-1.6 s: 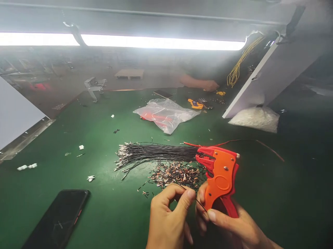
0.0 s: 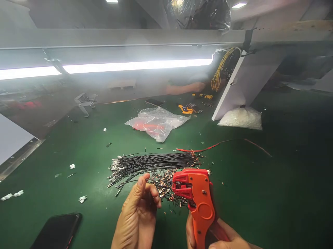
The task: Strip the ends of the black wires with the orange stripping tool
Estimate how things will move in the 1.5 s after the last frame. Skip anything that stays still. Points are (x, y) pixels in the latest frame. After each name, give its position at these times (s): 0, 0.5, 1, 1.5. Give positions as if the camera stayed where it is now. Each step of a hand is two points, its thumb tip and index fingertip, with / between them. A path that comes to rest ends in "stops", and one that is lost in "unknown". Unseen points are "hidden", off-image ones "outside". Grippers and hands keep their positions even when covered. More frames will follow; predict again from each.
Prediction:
single black wire with metal terminal: (138, 179) (140, 180) (141, 181) (139, 188)
left hand: (146, 173)/(149, 175) (148, 176)/(152, 177) (152, 180)/(152, 183) (158, 185)/(156, 194)
right hand: outside/(194, 242) outside/(194, 247) outside outside/(193, 241)

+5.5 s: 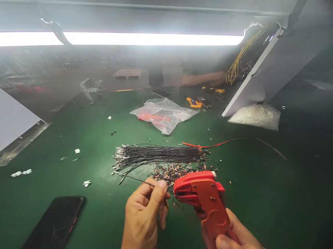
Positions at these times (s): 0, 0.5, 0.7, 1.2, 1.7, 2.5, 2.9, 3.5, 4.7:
orange wire stripping tool: (210, 205) (200, 203) (201, 200) (194, 194) (225, 171) (210, 179) (210, 182) (198, 178) (216, 175)
single black wire with metal terminal: (144, 182) (137, 180) (132, 184) (129, 188) (158, 225) (189, 216) (192, 228) hidden (182, 217)
left hand: (165, 179)/(163, 200) (160, 175)/(161, 190) (157, 176)/(159, 188) (154, 179)/(155, 193) (183, 206)/(187, 206) (194, 215)/(196, 211) (196, 215)/(200, 208) (196, 220)/(202, 220) (190, 206)/(198, 196)
right hand: (219, 248)/outside (215, 244)/(191, 241) outside (213, 238)/(187, 223) (210, 192)/(208, 183) (203, 206)/(197, 195) (200, 207)/(195, 194) (202, 196)/(198, 183) (209, 199)/(196, 191)

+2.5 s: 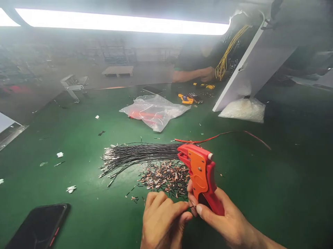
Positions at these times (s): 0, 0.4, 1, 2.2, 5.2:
orange wire stripping tool: (201, 174) (201, 177) (190, 174) (206, 170) (230, 174)
single black wire with metal terminal: (181, 214) (183, 226) hidden (173, 216) hidden
left hand: (186, 212)/(187, 208) (188, 211)/(192, 204) (188, 217)/(193, 217) (182, 203)/(190, 193) unknown
right hand: (195, 202)/(188, 191) (192, 203)/(186, 191) (194, 191)/(189, 179) (199, 194)/(188, 188) (213, 214)/(193, 197)

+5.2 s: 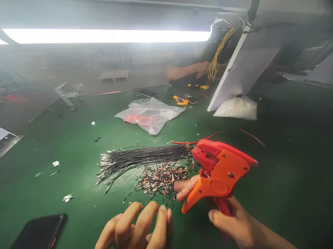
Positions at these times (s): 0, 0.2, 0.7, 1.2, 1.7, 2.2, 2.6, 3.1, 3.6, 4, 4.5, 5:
orange wire stripping tool: (221, 174) (202, 194) (188, 194) (187, 191) (185, 192) (184, 189) (184, 186) (197, 177) (200, 175) stops
single black wire with metal terminal: hidden (166, 204) (172, 212) (173, 211) (173, 207) hidden hidden hidden (169, 221) (165, 207) (170, 209) (146, 189)
right hand: (207, 215)/(186, 199) (200, 245)/(182, 237) (195, 248)/(182, 245) (193, 237)/(180, 232) (188, 224)/(187, 236) (189, 215)/(186, 220) (191, 209)/(184, 217) (191, 215)/(184, 208) (189, 209)/(186, 206) (190, 207)/(188, 205) (192, 207)/(187, 200) (197, 209)/(186, 197)

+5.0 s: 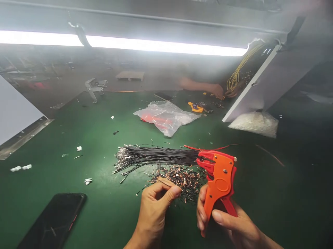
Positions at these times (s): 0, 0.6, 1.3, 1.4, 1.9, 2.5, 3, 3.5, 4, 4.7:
orange wire stripping tool: (220, 181) (218, 189) (217, 209) (218, 209) (217, 210) (214, 210) (212, 210) (211, 207) (210, 211) (209, 211)
single black wire with metal terminal: (165, 184) (153, 176) (153, 179) (154, 180) (159, 183) (155, 182) (155, 182) (152, 186) (153, 188) (150, 185)
left hand: (181, 187)/(179, 200) (175, 180)/(172, 193) (172, 177)/(170, 188) (172, 177)/(172, 187) (178, 181)/(179, 191) (181, 181)/(176, 199) (184, 184)/(175, 197) (176, 183)/(166, 201) (174, 181)/(167, 204) (170, 182)/(163, 206)
right hand: (217, 212)/(203, 200) (222, 232)/(201, 211) outside/(201, 246) outside/(201, 244) outside outside outside outside outside outside

